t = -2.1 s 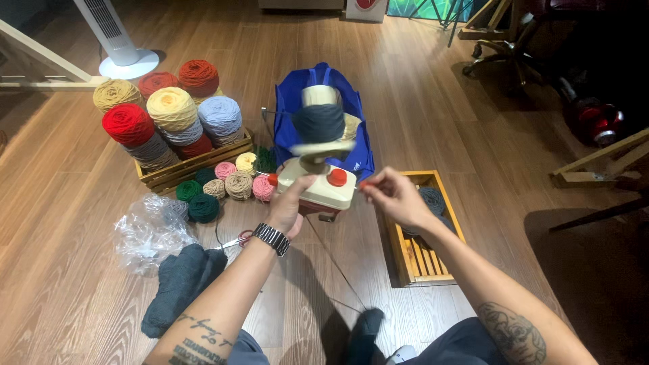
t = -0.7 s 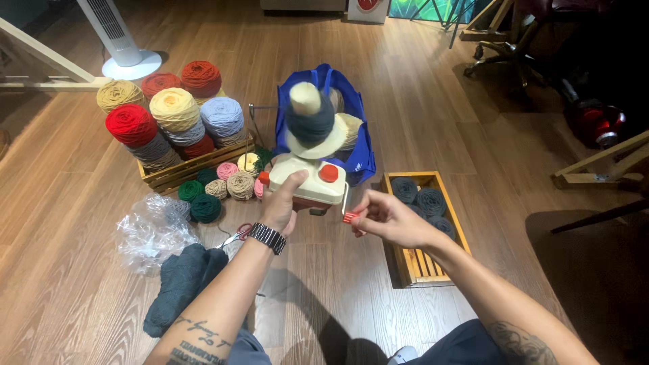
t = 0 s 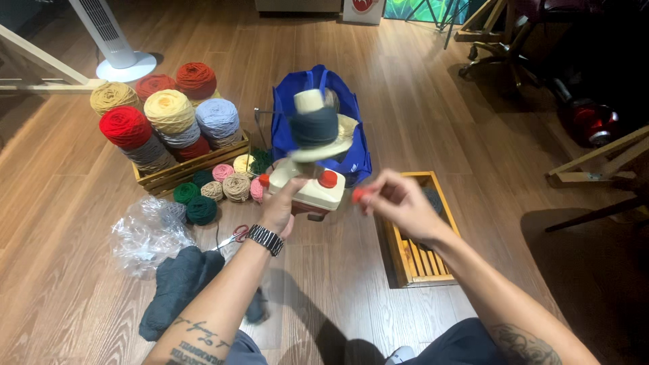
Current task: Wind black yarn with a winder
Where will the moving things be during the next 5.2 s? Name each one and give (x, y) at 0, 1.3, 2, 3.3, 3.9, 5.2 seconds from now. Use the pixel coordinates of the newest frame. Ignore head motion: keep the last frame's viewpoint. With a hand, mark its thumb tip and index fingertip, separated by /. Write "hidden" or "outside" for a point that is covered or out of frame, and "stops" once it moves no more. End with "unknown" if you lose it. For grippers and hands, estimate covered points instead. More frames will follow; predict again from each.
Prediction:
small black yarn skein: (256, 304) (379, 297) (322, 280) (272, 291) (298, 346) (235, 233)
right hand: (358, 199)/(360, 193) (363, 183)/(366, 174) (355, 215)/(356, 207) (374, 176)/(375, 168) (371, 182)/(372, 175) (364, 199)/(363, 194)

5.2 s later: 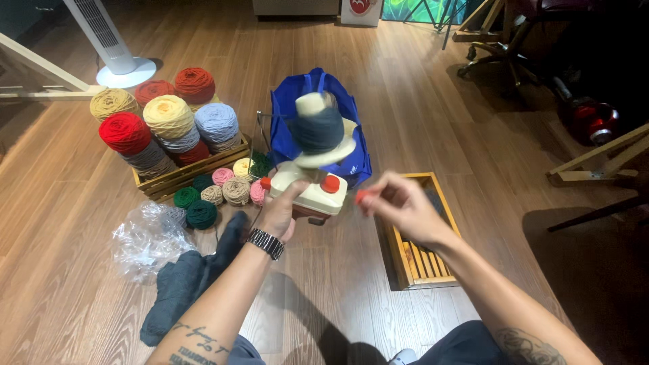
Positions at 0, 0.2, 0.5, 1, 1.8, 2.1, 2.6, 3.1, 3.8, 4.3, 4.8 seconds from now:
small black yarn skein: (232, 236) (233, 227) (265, 244) (280, 330) (300, 323) (302, 253) (309, 232) (281, 235) (285, 269) (314, 260) (306, 260)
left hand: (312, 185)/(294, 171) (305, 179)/(294, 168) (316, 181)/(300, 168) (306, 179)/(292, 168) (309, 175)/(294, 157) (310, 185)/(299, 174) (311, 178)/(297, 166) (316, 186)/(305, 175) (313, 185)/(299, 170) (304, 180)/(289, 166) (315, 188)/(300, 170)
right hand: (361, 201)/(360, 196) (345, 231)/(345, 221) (365, 185)/(367, 178) (344, 231)/(347, 221) (360, 217)/(357, 210) (362, 206)/(364, 198) (360, 223)/(358, 214) (377, 175)/(379, 166) (362, 191)/(366, 182) (343, 229)/(344, 220) (375, 168)/(378, 156)

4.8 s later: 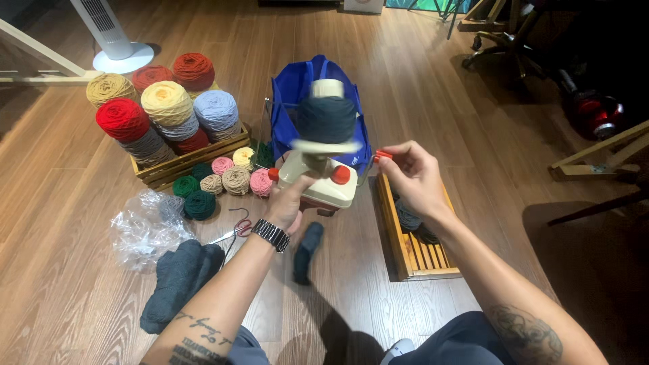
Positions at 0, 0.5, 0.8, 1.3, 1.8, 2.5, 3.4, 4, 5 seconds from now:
cream yarn winder with red crank knob: (318, 169) (311, 171) (316, 169) (307, 170) (305, 166) (310, 169) (313, 173) stops
small black yarn skein: (306, 252) (289, 254) (253, 233) (266, 285) (298, 264) hidden (289, 258) hidden (273, 276)
left hand: (316, 180)/(300, 161) (312, 173)/(298, 161) (321, 176)/(305, 166) (311, 173)/(294, 162) (307, 169)/(294, 159) (315, 168)/(301, 160) (316, 174)/(291, 157) stops
right hand: (379, 159)/(382, 147) (355, 204)/(354, 198) (377, 157)/(380, 147) (353, 206)/(352, 200) (358, 185)/(358, 178) (371, 165)/(372, 156) (371, 171)/(376, 162) (366, 179)/(368, 171) (375, 169)/(377, 161)

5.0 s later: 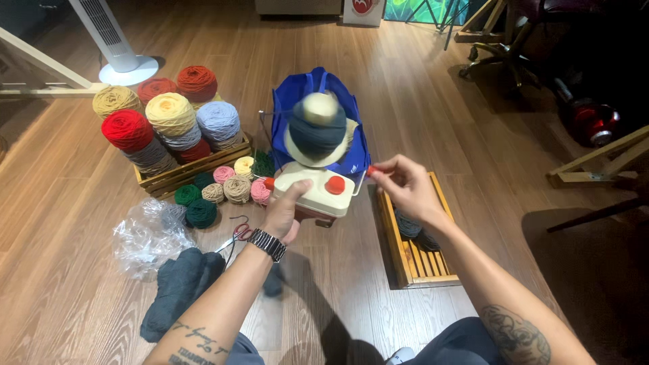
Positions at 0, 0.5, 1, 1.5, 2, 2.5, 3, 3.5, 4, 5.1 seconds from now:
cream yarn winder with red crank knob: (314, 180) (302, 173) (313, 179) (310, 176) (302, 176) (312, 178) (309, 178) (304, 174) (315, 176) (314, 178)
small black yarn skein: (273, 280) (248, 307) (264, 282) (278, 261) (299, 238) (290, 254) (292, 255) (293, 256) hidden (291, 261)
left hand: (313, 183)/(301, 168) (300, 178)/(288, 165) (312, 183)/(294, 167) (312, 186)/(299, 171) (303, 176)/(286, 164) (312, 183)/(293, 163) (312, 177)/(297, 163) (305, 179)/(290, 168) (316, 180)/(296, 159) (314, 181)/(297, 163)
right hand: (372, 175)/(373, 167) (340, 230)/(340, 221) (373, 173)/(376, 168) (352, 196)/(357, 193) (344, 225)/(343, 219) (373, 168)/(374, 161) (348, 215)/(349, 208) (357, 189)/(356, 181) (360, 194)/(362, 186) (367, 184)/(372, 175)

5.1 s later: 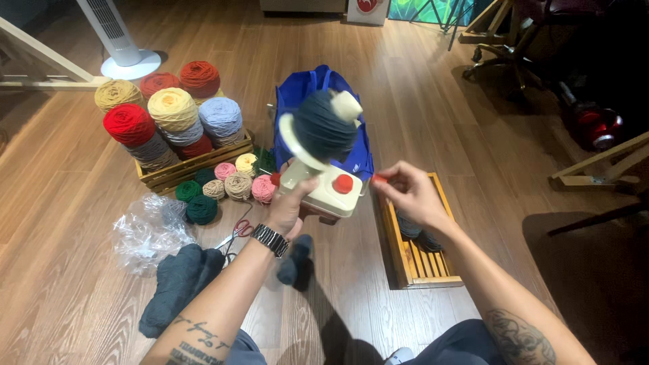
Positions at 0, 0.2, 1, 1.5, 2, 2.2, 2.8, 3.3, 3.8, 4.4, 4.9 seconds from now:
cream yarn winder with red crank knob: (319, 177) (323, 175) (320, 174) (305, 167) (323, 174) (318, 172) (323, 177) (309, 169) (323, 175) (314, 173) (334, 178)
small black yarn skein: (295, 261) (278, 269) (238, 222) (281, 283) (269, 344) (251, 335) (257, 222) (316, 235) (313, 330) (321, 304) (274, 207)
left hand: (319, 180)/(302, 161) (323, 180)/(307, 159) (319, 175)/(306, 161) (304, 169)/(293, 158) (323, 181)/(312, 167) (316, 175)/(303, 160) (323, 183)/(310, 166) (307, 174)/(291, 161) (325, 182)/(310, 165) (315, 179)/(300, 164) (331, 181)/(314, 162)
right hand: (373, 185)/(378, 175) (390, 166)/(392, 158) (379, 172)/(384, 162) (344, 223)/(344, 215) (386, 162)/(387, 155) (372, 189)/(372, 179) (379, 173)/(384, 163) (352, 228)/(351, 217) (381, 169)/(384, 160) (353, 232)/(354, 221) (397, 169)/(400, 162)

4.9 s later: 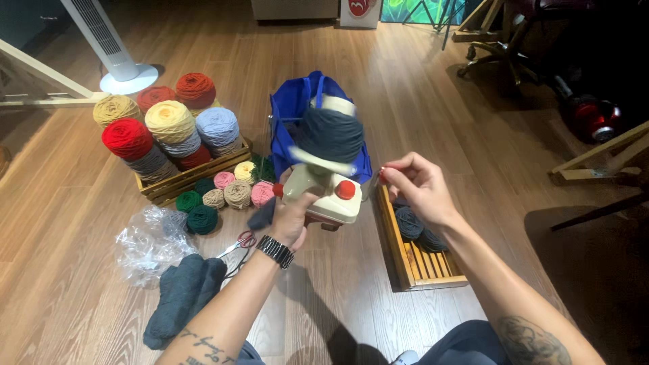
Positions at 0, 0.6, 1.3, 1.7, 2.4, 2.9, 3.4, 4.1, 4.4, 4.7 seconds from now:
cream yarn winder with red crank knob: (322, 184) (314, 180) (298, 176) (312, 182) (307, 178) (299, 179) (305, 180) (298, 179) (314, 184) (313, 184)
small black yarn skein: (264, 215) (310, 267) (329, 232) (255, 200) (293, 285) (288, 290) (283, 295) (373, 254) (332, 239) hidden
left hand: (320, 187)/(304, 168) (315, 188)/(301, 176) (297, 180)/(278, 162) (309, 185)/(289, 165) (308, 184)/(293, 168) (297, 181)/(283, 167) (303, 191)/(296, 178) (296, 185)/(285, 171) (310, 186)/(293, 167) (315, 187)/(297, 174)
right hand: (384, 172)/(386, 165) (355, 207)/(356, 200) (341, 234)/(341, 224) (370, 179)/(373, 167) (353, 201)/(354, 198) (353, 204)/(353, 194) (358, 193)/(358, 182) (338, 241)/(339, 230) (365, 200)/(369, 191) (375, 185)/(374, 177)

